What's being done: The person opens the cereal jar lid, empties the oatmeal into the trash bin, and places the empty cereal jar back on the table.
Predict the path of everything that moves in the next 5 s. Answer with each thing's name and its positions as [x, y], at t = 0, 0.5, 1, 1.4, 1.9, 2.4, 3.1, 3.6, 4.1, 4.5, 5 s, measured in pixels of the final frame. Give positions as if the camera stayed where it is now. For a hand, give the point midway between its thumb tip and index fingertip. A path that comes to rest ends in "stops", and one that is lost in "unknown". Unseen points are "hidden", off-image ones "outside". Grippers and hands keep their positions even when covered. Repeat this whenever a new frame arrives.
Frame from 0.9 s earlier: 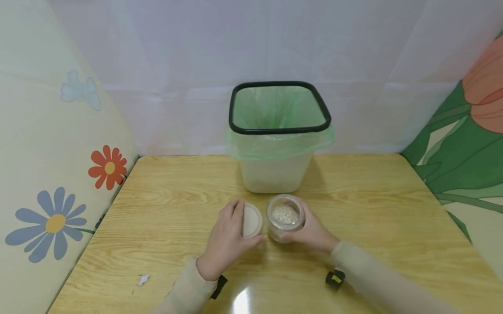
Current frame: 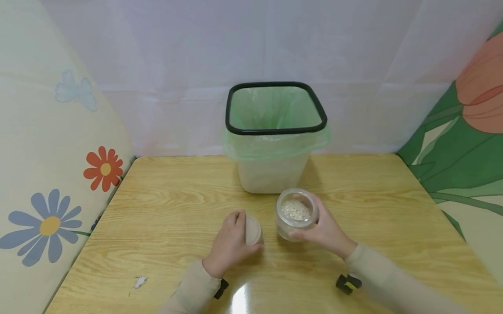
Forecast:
round beige jar lid: [247, 230] [248, 237] [249, 242] [248, 243] stops
clear jar of oatmeal: [296, 215] [300, 214] [301, 213] [302, 213] [304, 212] [307, 212] [318, 206] [321, 203] [325, 201] [329, 200] [332, 198]
left hand: [263, 228] [264, 234] [265, 240] [265, 241] [266, 245] [267, 243] [261, 215] [257, 202] [255, 190] [251, 185] [248, 172]
right hand: [305, 213] [308, 213] [309, 212] [309, 212] [311, 212] [315, 211] [326, 205] [330, 201] [334, 197] [337, 197] [340, 195]

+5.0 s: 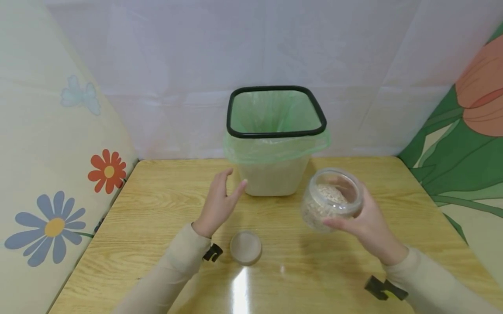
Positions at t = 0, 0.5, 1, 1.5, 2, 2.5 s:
left hand: [249, 174] [245, 161] [247, 148] [249, 135] [247, 122] [245, 117]

